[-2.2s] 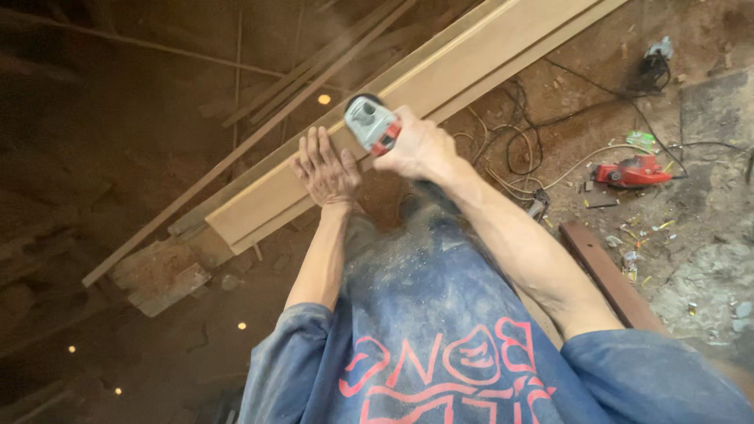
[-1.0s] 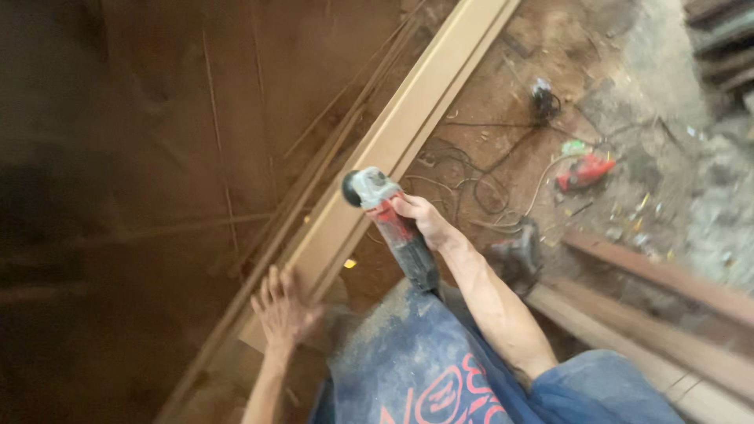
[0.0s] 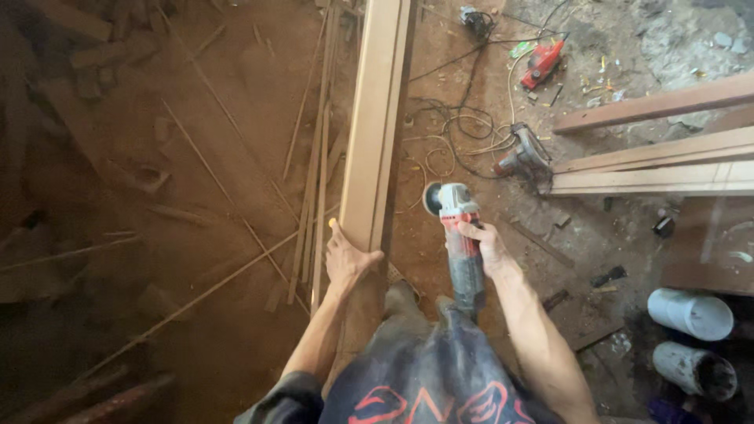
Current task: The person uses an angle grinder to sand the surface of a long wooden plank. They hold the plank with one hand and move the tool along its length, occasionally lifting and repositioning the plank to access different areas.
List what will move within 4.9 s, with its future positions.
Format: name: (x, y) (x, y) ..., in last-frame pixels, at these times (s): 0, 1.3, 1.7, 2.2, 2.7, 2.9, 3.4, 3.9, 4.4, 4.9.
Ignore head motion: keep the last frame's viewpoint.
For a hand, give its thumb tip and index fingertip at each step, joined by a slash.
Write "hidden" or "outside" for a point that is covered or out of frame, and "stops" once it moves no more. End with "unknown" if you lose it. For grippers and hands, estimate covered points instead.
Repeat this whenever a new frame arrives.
red and grey angle grinder: (462, 241) (485, 263) (487, 266) (489, 269) (490, 257) (479, 240) (445, 180) (448, 164) (440, 251) (443, 200)
long pale grooved wooden plank: (377, 112) (478, 34) (479, 38) (472, 59) (391, 162) (385, 169) (389, 160) stops
left hand: (380, 252)/(328, 217) (466, 97)/(507, 106) (481, 66)/(513, 71) (465, 90)/(480, 85) (377, 226)/(372, 224) (382, 233)/(342, 221) (479, 222)/(439, 194) (511, 180)/(459, 180) (473, 242)/(444, 240) (469, 193)/(447, 190)
right hand: (462, 223)/(452, 225) (487, 251)/(479, 244) (489, 251)/(481, 244) (490, 257)/(482, 247) (494, 245)/(484, 239) (489, 225)/(472, 224) (458, 174)/(441, 175) (455, 164)/(448, 161) (449, 269)/(430, 241) (443, 218)/(437, 194)

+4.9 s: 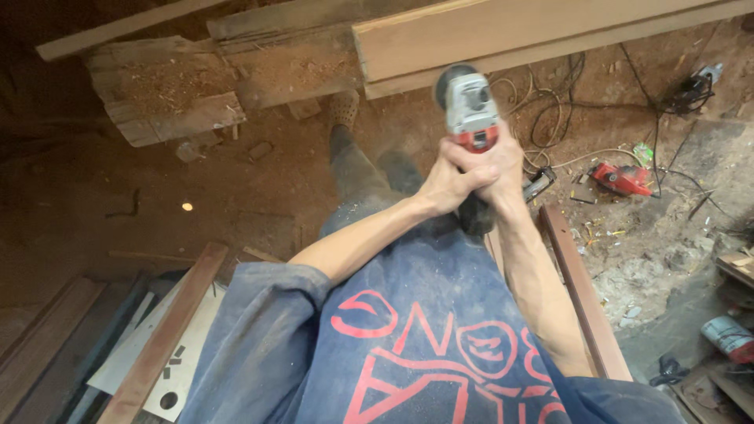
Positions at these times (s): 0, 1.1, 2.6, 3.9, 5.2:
red and grey angle grinder: (474, 138) (437, 143) (577, 119) (489, 133) (532, 141)
long pale grooved wooden plank: (554, 26) (554, 26) (554, 26) (554, 26) outside
left hand: (494, 174)/(487, 138) (455, 174)/(454, 146) (601, 151)/(579, 129) (515, 158)/(503, 128) (412, 99)/outside
right hand: (449, 146)/(478, 125) (411, 156)/(442, 129) (548, 124)/(568, 108) (466, 151)/(492, 120) (563, 135)/(540, 121)

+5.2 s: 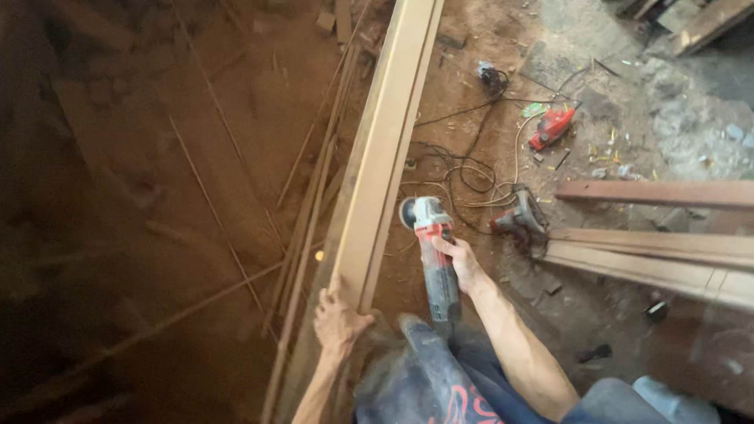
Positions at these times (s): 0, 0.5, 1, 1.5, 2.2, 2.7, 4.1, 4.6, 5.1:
red and grey angle grinder: (435, 253) (431, 291) (435, 329) (459, 363) (453, 371) (451, 368) (539, 146) (540, 32) outside
long pale grooved wooden plank: (389, 135) (367, 138) (370, 156) (423, 258) (449, 370) (440, 347) (403, 123) stops
left hand: (375, 317)/(329, 273) (350, 325)/(307, 272) (352, 329)/(312, 274) (346, 317)/(379, 309) (332, 396)/(409, 332) (315, 391)/(391, 328) (569, 197)/(518, 160) (578, 76)/(525, 52) outside
right hand: (436, 237)/(425, 241) (430, 277)/(424, 276) (436, 319)/(429, 311) (460, 356)/(455, 342) (451, 365)/(450, 349) (450, 363)/(446, 345) (553, 132)/(529, 137) (554, 13)/(532, 28) outside

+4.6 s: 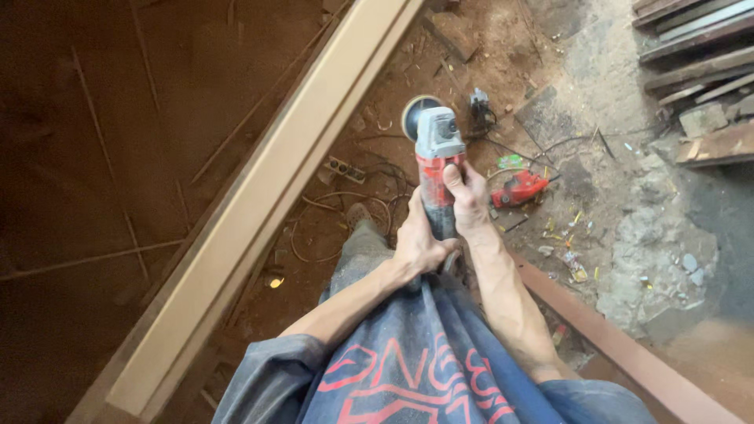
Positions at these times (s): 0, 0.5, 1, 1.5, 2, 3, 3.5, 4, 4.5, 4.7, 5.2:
red and grey angle grinder: (439, 174) (453, 65) (453, 47) (451, 30) outside (443, 43) outside outside outside outside outside
left hand: (457, 244)/(421, 184) (504, 118)/(448, 95) (495, 24)/(460, 52) (488, 3)/(460, 28) outside (480, 21)/(442, 49) outside outside outside outside outside
right hand: (450, 169)/(437, 160) (440, 78)/(450, 62) (454, 65)/(448, 46) (449, 48)/(448, 30) outside (443, 59)/(439, 39) outside outside outside outside outside

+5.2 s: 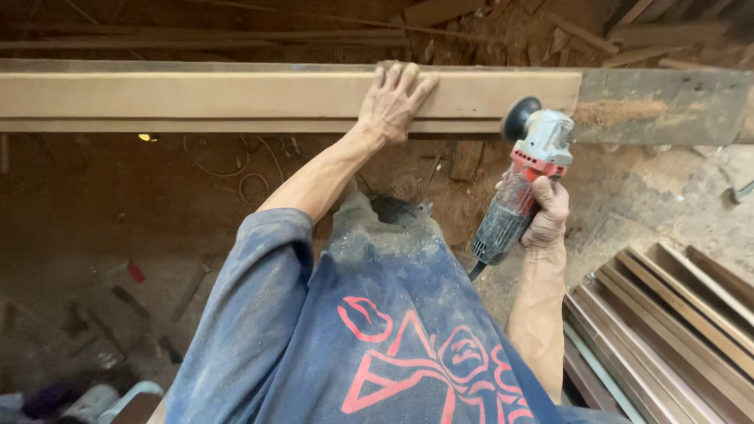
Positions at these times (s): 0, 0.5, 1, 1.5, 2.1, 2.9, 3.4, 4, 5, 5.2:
red and grey angle grinder: (527, 179) (477, 175) (469, 94) (487, 64) (496, 43) (437, 75) (424, 76) (408, 93) (413, 94) (450, 67)
long pale grooved wooden plank: (271, 100) (271, 100) (271, 100) (271, 100) (321, 108) (249, 118) (215, 113) outside outside outside
left hand: (395, 124)/(431, 72) (286, 133)/(311, 83) (329, 140)/(287, 113) (410, 113)/(386, 139) (401, 105)/(374, 133) (427, 134)/(428, 124) (432, 182)/(419, 132) (331, 237)/(296, 65) (303, 255)/(203, 3) (374, 125)/(379, 109)
right hand: (548, 181)/(522, 166) (482, 175)/(473, 157) (473, 100)/(454, 81) (489, 76)/(467, 59) (492, 68)/(476, 32) (446, 107)/(445, 59) (440, 102)/(434, 60) (421, 122)/(418, 71) (431, 120)/(419, 68) (450, 92)/(444, 44)

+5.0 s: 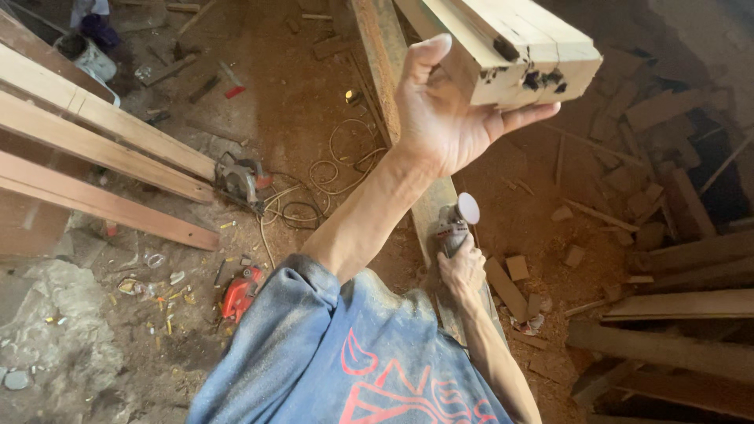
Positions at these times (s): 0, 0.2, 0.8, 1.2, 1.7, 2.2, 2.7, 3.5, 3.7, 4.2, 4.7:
red and grey angle grinder: (455, 236) (481, 253) (512, 257) (462, 137) (392, 55) (385, 15) (396, 37) outside outside (330, 0) (338, 22)
long pale grooved wooden plank: (501, 41) (457, 90) (411, 147) stops
left hand: (451, 50)/(509, 31) (464, 139)/(465, 156) (455, 232)/(434, 221) (431, 190)/(432, 170) (358, 95)/(359, 72) (346, 47)/(355, 28) (349, 49)/(368, 41) outside outside outside outside
right hand: (441, 255)/(473, 235) (466, 257)/(494, 245) (501, 253)/(509, 243) (458, 134)/(456, 134) (391, 52)/(394, 63) (380, 4)/(386, 18) (393, 21)/(396, 41) outside outside outside/(333, 11) (333, 10)/(340, 28)

